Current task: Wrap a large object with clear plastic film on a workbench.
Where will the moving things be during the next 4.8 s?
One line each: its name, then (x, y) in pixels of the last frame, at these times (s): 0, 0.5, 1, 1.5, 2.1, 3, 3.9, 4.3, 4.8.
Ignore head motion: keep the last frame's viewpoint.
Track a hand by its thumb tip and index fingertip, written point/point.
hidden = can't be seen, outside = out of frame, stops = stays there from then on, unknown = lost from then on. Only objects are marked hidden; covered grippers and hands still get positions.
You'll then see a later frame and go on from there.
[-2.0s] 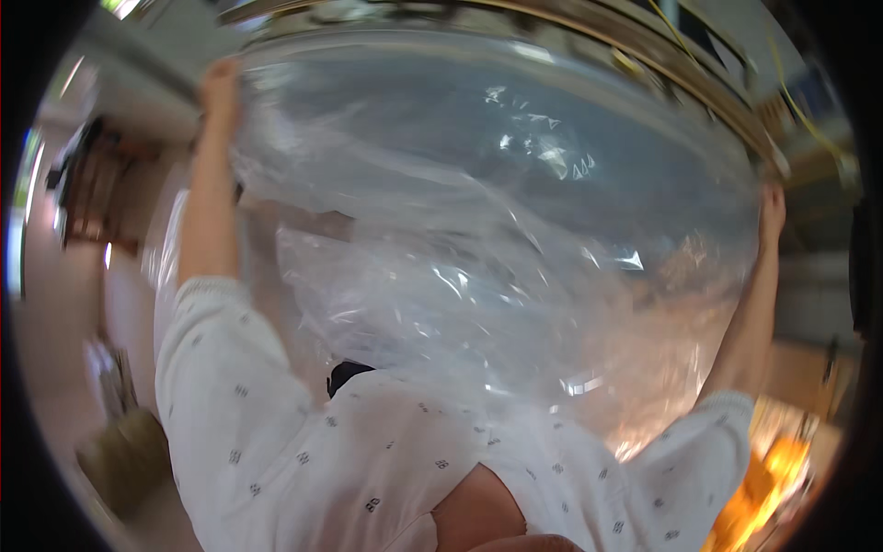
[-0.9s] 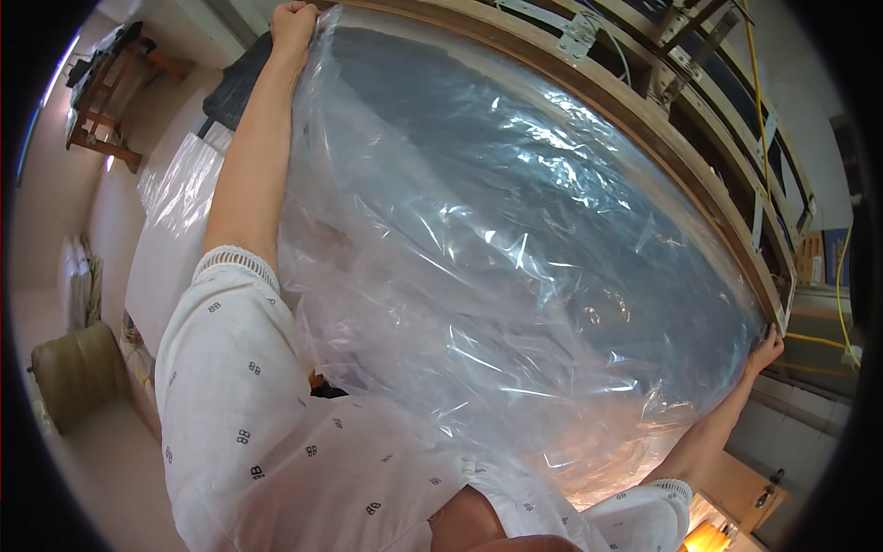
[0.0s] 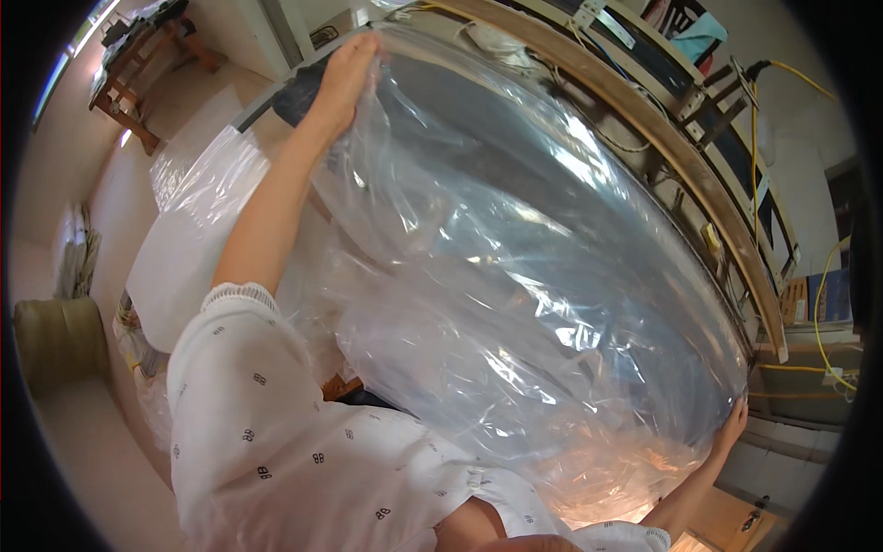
large clear plastic film: (524, 283) (495, 303) (520, 360) (582, 444) (522, 396) (603, 439) (479, 351) (477, 310) (530, 423)
left hand: (376, 38)/(385, 46) (349, 86)/(357, 78) (201, 19)/(189, 20) (672, 391)/(674, 371) (271, 56)/(263, 52) (349, 38)/(337, 33) (347, 33)/(329, 32) (365, 36)/(352, 39) (386, 45)/(379, 44)
right hand: (741, 400)/(738, 397) (737, 416)/(734, 417) (701, 396)/(694, 400) (692, 427)/(687, 428) (554, 496)/(553, 493) unknown

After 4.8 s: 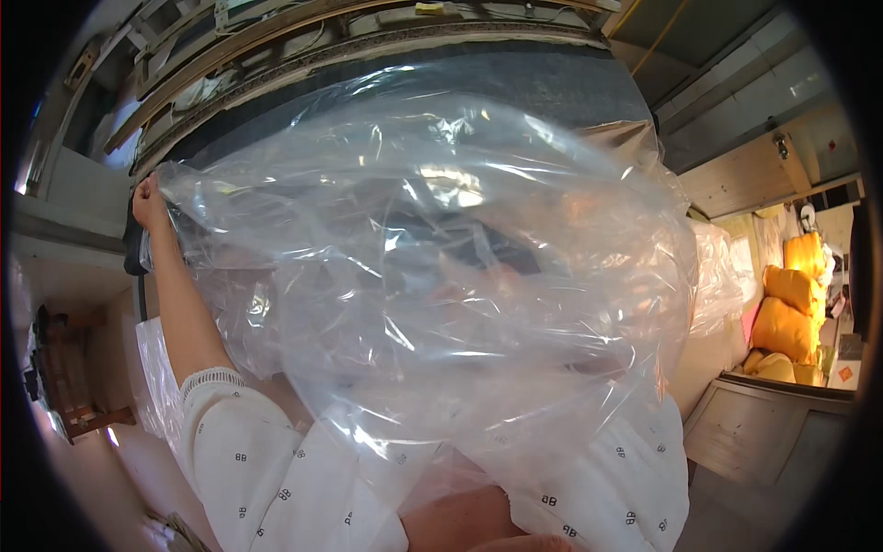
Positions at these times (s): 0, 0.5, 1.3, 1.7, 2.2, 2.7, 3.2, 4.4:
large clear plastic film: (441, 255) (527, 229) (409, 266) (458, 249) (451, 202) (443, 235) (400, 189) (408, 172)
left hand: (148, 184)/(146, 188) (185, 139)/(184, 145) (163, 159)/(159, 165) (160, 160)/(156, 166) (130, 219)/(129, 218) (114, 348)/(114, 343) (131, 202)/(130, 202) (122, 185)/(128, 184)
right hand: (699, 123)/(687, 121) (748, 173)/(735, 162) (607, 282)/(618, 253) (638, 243)/(637, 236) (610, 83)/(609, 79) (566, 80)/(568, 77) (579, 37)/(578, 36) (580, 24)/(589, 31)

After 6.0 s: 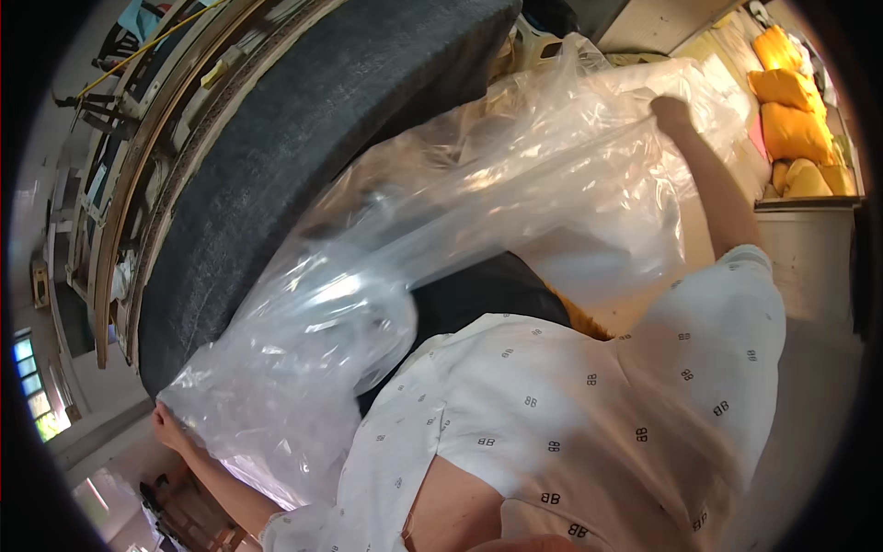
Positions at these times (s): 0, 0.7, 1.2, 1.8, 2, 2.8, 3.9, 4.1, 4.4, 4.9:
large clear plastic film: (400, 255) (377, 221) (342, 283) (340, 274) (337, 272) (374, 224) (334, 277) (338, 275) (281, 283) (310, 232)
left hand: (159, 404)/(163, 404) (167, 426)/(175, 429) (141, 368)/(147, 371) (145, 332)/(148, 334) (137, 338)/(140, 344) (159, 381)/(162, 382) (191, 500)/(190, 494) (219, 501)/(217, 497) (158, 483)/(154, 477) (130, 326)/(131, 327)
right hand: (659, 113)/(655, 110) outside (313, 96)/(333, 105) (550, 40)/(531, 24) (418, 359)/(392, 333) (603, 98)/(597, 86) (338, 70)/(323, 53) (331, 35)/(333, 25) outside outside

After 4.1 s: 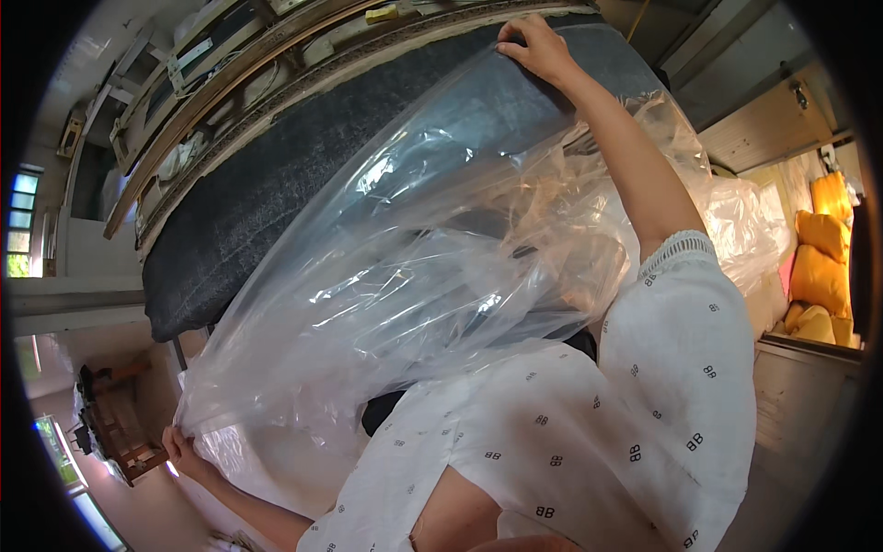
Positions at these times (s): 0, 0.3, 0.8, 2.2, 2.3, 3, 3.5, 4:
large clear plastic film: (428, 255) (388, 237) (399, 204) (378, 229) (380, 236) (457, 246) (511, 203) (465, 197)
left hand: (171, 430)/(170, 424) (114, 385)/(111, 376) (153, 212)/(152, 215) (96, 378)/(96, 372) (106, 418)/(105, 413) (398, 113)/(396, 84) (486, 51)/(490, 42) (133, 318)/(134, 316)
right hand: (502, 38)/(505, 30) outside (553, 2)/(557, 3) (493, 53)/(499, 48) (476, 67)/(482, 55) (497, 128)/(487, 80) (557, 108)/(521, 73) (595, 67)/(597, 48)

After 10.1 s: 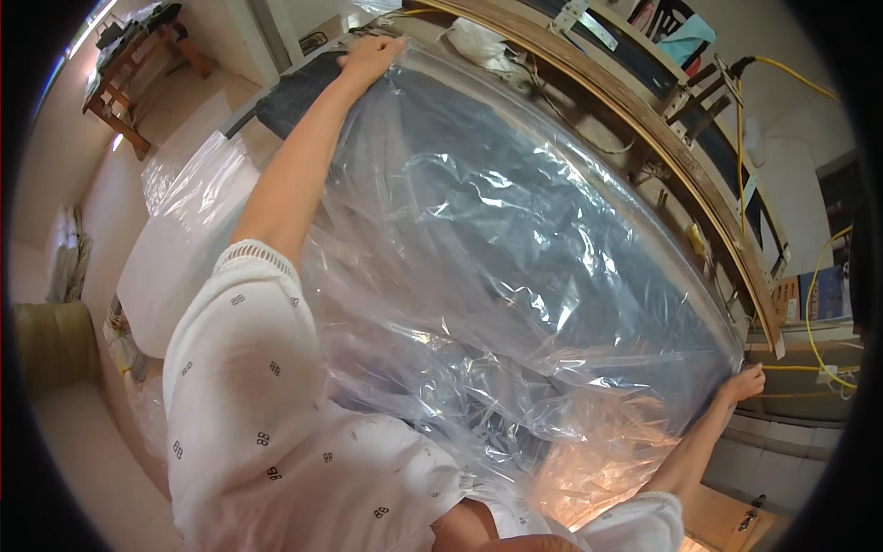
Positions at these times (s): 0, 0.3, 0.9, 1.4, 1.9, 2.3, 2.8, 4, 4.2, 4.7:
large clear plastic film: (510, 276) (485, 279) (501, 339) (577, 416) (601, 395) (575, 399) (521, 404) (537, 320) (547, 316) (556, 322)
left hand: (385, 29)/(381, 40) (322, 28)/(335, 36) (242, 42)/(221, 44) (553, 200)/(570, 183) (562, 220)/(564, 209) (385, 202)/(387, 194) (285, 241)/(287, 233) (484, 70)/(473, 65) (483, 72)/(459, 70) (455, 60)/(444, 67)
right hand: (758, 364)/(755, 368) (724, 391)/(723, 392) (639, 488)/(653, 493) (664, 470)/(672, 470) (727, 391)/(728, 388) (700, 358)/(701, 356) (670, 335)/(679, 333) (716, 306)/(719, 309) (717, 307)/(727, 320) (738, 323)/(730, 330)

